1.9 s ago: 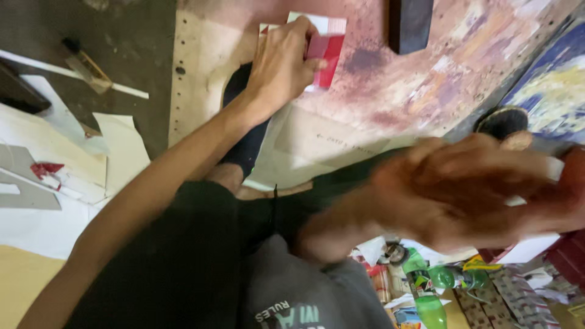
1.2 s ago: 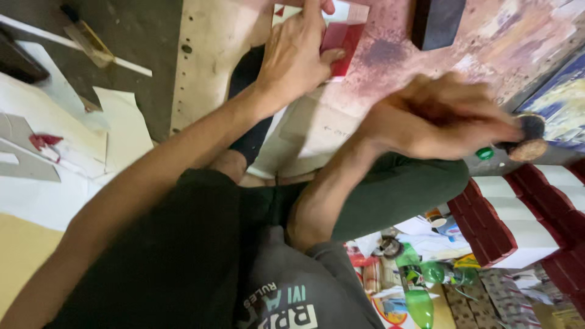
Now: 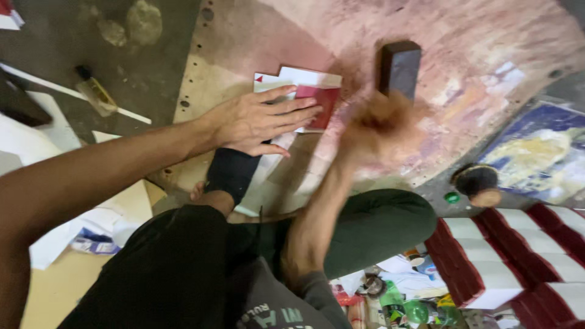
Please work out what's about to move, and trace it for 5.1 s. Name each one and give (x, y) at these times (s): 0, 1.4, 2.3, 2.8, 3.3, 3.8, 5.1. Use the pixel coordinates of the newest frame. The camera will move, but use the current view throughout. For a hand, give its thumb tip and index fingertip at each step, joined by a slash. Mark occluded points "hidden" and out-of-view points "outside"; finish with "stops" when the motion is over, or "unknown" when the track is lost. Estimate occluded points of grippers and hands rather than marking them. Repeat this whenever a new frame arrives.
red and white folded card blanks: (303, 99) (298, 91) (314, 123) (274, 124) (269, 125) (321, 104) (291, 83)
black rectangular block: (400, 75) (332, 96) (397, 62) stops
left hand: (284, 157)/(315, 119) (287, 146)/(295, 112) (304, 126)/(320, 94) (223, 137)/(246, 121) (242, 134)/(267, 120) (291, 115)/(304, 93) (288, 95)/(277, 81)
right hand: (372, 107)/(416, 89) (331, 101)/(364, 88) (327, 125)/(333, 107) (285, 147)/(327, 100) (283, 160)/(317, 106) (333, 117)/(341, 117) (290, 106)/(304, 79)

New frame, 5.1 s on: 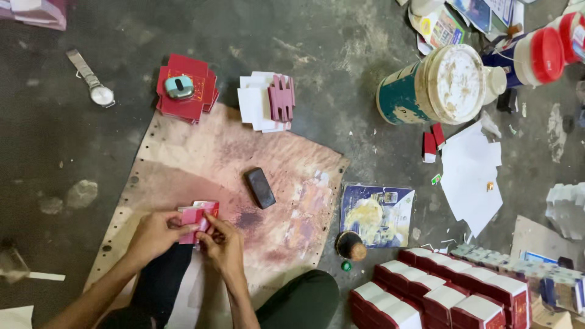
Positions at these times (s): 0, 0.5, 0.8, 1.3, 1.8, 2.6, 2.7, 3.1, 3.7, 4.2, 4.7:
red and white folded card blanks: (197, 221) (200, 221) (199, 221) (199, 220) (198, 220) (198, 220) (200, 219) (198, 220) (205, 222) (210, 224) (210, 228)
left hand: (197, 230)/(186, 224) (200, 228)/(188, 222) (199, 229)/(187, 224) (198, 227)/(188, 221) (196, 226)/(187, 218) (195, 230)/(192, 222) (196, 227)/(194, 219) (195, 227)/(190, 220) (213, 231)/(206, 229) stops
right hand: (200, 236)/(207, 215) (204, 236)/(211, 214) (204, 235)/(210, 214) (204, 234)/(209, 213) (203, 234)/(209, 214) (202, 233)/(207, 215) (202, 234)/(208, 214) (202, 232)/(208, 214) (218, 236)/(222, 220) (225, 244)/(224, 220) (267, 207)/(279, 197)

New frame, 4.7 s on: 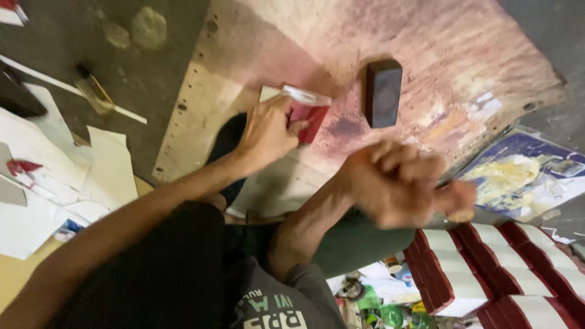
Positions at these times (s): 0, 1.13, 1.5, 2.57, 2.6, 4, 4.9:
red and white folded card blanks: (300, 113) (308, 113) (282, 103) (302, 109) (301, 107) (302, 108) (292, 109)
black rectangular block: (384, 93) (384, 93) (384, 93) (395, 82) (393, 89) (350, 121) (312, 110)
left hand: (302, 121)/(294, 111) (319, 116)/(310, 93) (272, 139)/(309, 118) (281, 151)/(306, 119) (282, 152)/(305, 119) (283, 146)/(294, 119) (281, 138)/(281, 104)
right hand: (393, 142)/(421, 134) (343, 113)/(335, 114) (301, 123)/(315, 120) (371, 75)/(420, 69) (368, 85)/(413, 81) (332, 119)/(361, 108) (318, 109)/(339, 94)

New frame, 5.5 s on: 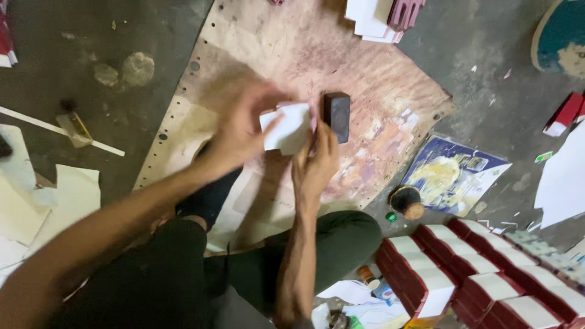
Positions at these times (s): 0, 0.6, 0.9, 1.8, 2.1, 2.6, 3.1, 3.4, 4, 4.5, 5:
red and white folded card blanks: (288, 127) outside outside stops
black smartphone: (5, 146) outside outside outside outside outside outside hidden hidden hidden hidden
left hand: (285, 116)/(282, 86) (8, 102)/outside outside (14, 147)/outside (26, 159)/outside (28, 159)/outside (35, 150)/outside (174, 89)/(166, 57) outside outside outside
right hand: (318, 121)/(328, 108) outside (330, 79)/(365, 69) (236, 136)/(249, 114) (237, 136)/(248, 116) (237, 138)/(248, 117) (249, 141)/(266, 113) (342, 141)/(400, 118) (452, 147)/(486, 83) outside outside

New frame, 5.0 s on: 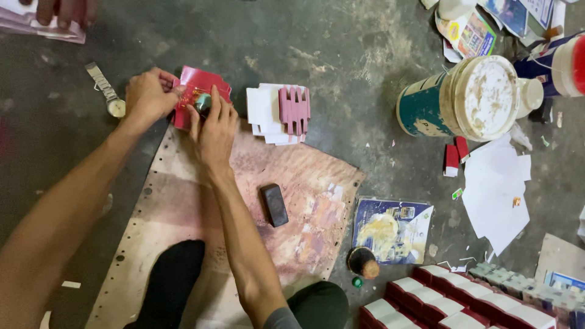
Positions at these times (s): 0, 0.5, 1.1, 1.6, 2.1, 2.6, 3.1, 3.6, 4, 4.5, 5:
red card blanks with white backs: (199, 93) (184, 92) (150, 185) (217, 241) (216, 239) (191, 250) (185, 258) (188, 256) (187, 258) (220, 232) (208, 229)
left hand: (187, 85)/(176, 79) (177, 86)/(168, 78) (140, 198)/(136, 199) (211, 245)/(212, 225) (200, 239)/(203, 226) (164, 271)/(188, 244) (156, 270)/(180, 251) (160, 263)/(186, 248) (161, 268)/(184, 249) (199, 248)/(213, 228) (207, 239)/(206, 230)
right hand: (188, 95)/(216, 70) (182, 100)/(202, 78) (204, 170)/(212, 162) (224, 242)/(223, 230) (222, 245)/(246, 223) (209, 265)/(213, 229) (210, 272)/(206, 225) (212, 276)/(205, 230) (203, 278)/(211, 235) (235, 238)/(241, 235) (213, 237)/(216, 233)

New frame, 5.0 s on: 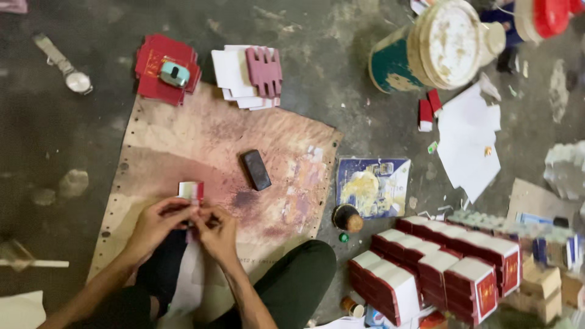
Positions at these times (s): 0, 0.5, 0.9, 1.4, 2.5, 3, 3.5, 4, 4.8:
black rectangular block: (256, 170) (256, 170) (256, 170) (256, 170) (256, 170) (256, 170) (256, 170) (256, 170) (218, 201)
red card blanks with white backs: (191, 203) (198, 207) (199, 206) (202, 210) (204, 205) (209, 207) (195, 203) (208, 204) (205, 206)
left hand: (191, 212)/(189, 204) (197, 207)/(197, 199) (192, 241)/(211, 214) (199, 246)/(214, 216) (205, 244)/(221, 211) (210, 242)/(228, 202) (195, 237)/(194, 197) (212, 239)/(230, 196) (204, 239)/(200, 196)
right hand: (197, 209)/(199, 205) (188, 216)/(195, 194) (211, 213)/(216, 194) (246, 186)/(244, 179) (240, 189)/(244, 180) (247, 198)/(253, 182) (214, 211)/(217, 200) (228, 224)/(256, 192) (226, 190)/(244, 176)

